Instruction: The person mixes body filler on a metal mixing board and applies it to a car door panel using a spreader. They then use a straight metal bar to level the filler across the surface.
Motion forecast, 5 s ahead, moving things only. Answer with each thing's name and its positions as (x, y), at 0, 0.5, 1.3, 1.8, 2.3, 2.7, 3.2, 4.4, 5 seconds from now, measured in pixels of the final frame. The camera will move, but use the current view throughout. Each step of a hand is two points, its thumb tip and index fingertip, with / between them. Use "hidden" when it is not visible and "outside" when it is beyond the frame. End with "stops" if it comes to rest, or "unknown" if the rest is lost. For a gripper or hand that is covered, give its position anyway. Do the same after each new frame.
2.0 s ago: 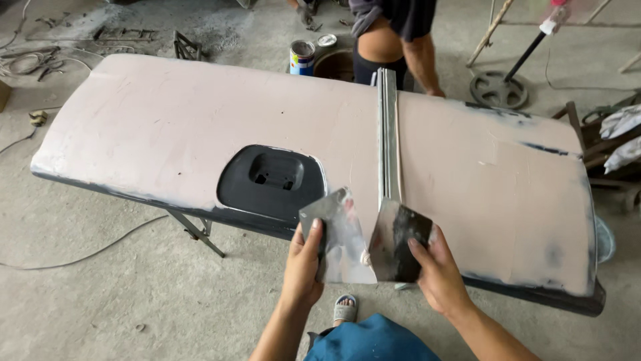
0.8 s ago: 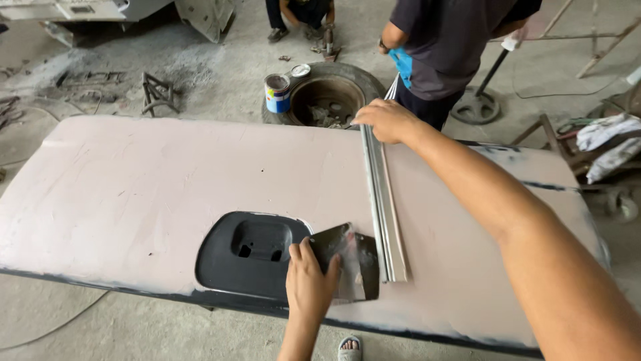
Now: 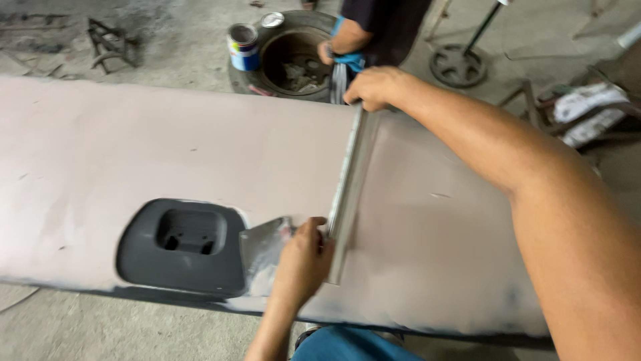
long straight metal bar: (350, 188) (544, 191) (560, 207) (568, 184) (570, 195) (582, 280) (553, 190) outside (561, 190)
left hand: (332, 238)/(324, 221) (450, 188)/(450, 181) (466, 194)/(467, 188) (465, 169)/(461, 159) (467, 188)/(466, 179) (464, 261)/(465, 252) (453, 171)/(449, 159) outside (460, 167)/(456, 154)
right hand: (369, 102)/(353, 105) (595, 197)/(573, 177) (555, 215)/(546, 199) (564, 194)/(554, 176) (561, 200)/(553, 185) (573, 280)/(555, 261) (538, 195)/(531, 176) outside (527, 193)/(523, 175)

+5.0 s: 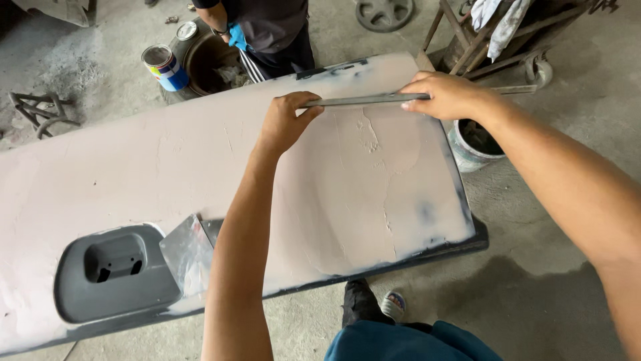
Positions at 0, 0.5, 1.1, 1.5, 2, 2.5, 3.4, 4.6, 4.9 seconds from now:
long straight metal bar: (416, 96) (404, 110) (431, 260) (479, 202) (450, 86) (453, 106) (496, 275) (442, 113) (457, 197)
left hand: (322, 108)/(317, 98) (315, 125)/(313, 113) (337, 294)/(337, 282) (357, 227)/(356, 219) (363, 99)/(358, 91) (366, 127)/(363, 117) (394, 298)/(396, 288) (351, 130)/(347, 119) (356, 225)/(356, 218)
right hand: (405, 110)/(400, 94) (398, 122)/(393, 108) (424, 281)/(401, 260) (465, 217)/(444, 193) (442, 99)/(437, 85) (444, 123)/(435, 112) (480, 292)/(463, 268) (426, 131)/(417, 119) (437, 216)/(419, 201)

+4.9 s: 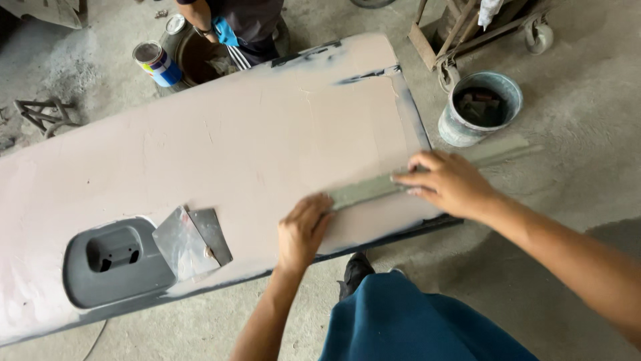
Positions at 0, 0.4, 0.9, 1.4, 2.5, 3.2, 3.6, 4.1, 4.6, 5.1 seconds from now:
long straight metal bar: (426, 176) (443, 253) (475, 85) (451, 53) (505, 219) (467, 51) (475, 46) (517, 146) (525, 234) (454, 74)
left hand: (330, 209)/(329, 203) (359, 284)/(356, 273) (377, 110)/(372, 101) (369, 79)/(362, 70) (415, 247)/(415, 236) (385, 73)/(379, 65) (390, 78)/(386, 68) (422, 183)/(422, 174) (430, 246)/(432, 235) (365, 88)/(360, 80)
right hand: (409, 196)/(392, 183) (430, 270)/(412, 254) (453, 104)/(447, 88) (433, 69)/(431, 58) (483, 239)/(469, 223) (447, 69)/(442, 57) (450, 69)/(443, 60) (483, 173)/(476, 162) (493, 247)/(482, 226) (426, 88)/(419, 73)

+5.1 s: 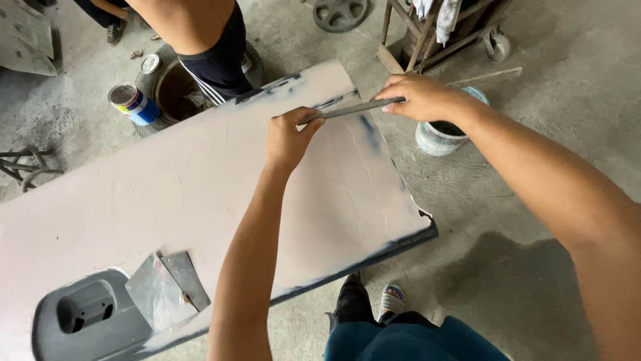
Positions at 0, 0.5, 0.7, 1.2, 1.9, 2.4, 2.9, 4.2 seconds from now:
long straight metal bar: (409, 97) (402, 85) (405, 103) (454, 221) (476, 210) (444, 110) (425, 70) (482, 258)
left hand: (324, 119)/(319, 112) (321, 113)/(315, 105) (325, 136)/(320, 125) (363, 262)/(365, 253) (385, 240)/(380, 231) (355, 130)/(352, 124) (348, 97)/(342, 92) (407, 290)/(408, 283)
right hand: (385, 112)/(378, 98) (379, 105)/(371, 95) (385, 123)/(375, 114) (427, 244)/(410, 230) (456, 229)/(440, 212) (416, 129)/(405, 119) (403, 88)/(396, 77) (461, 270)/(447, 259)

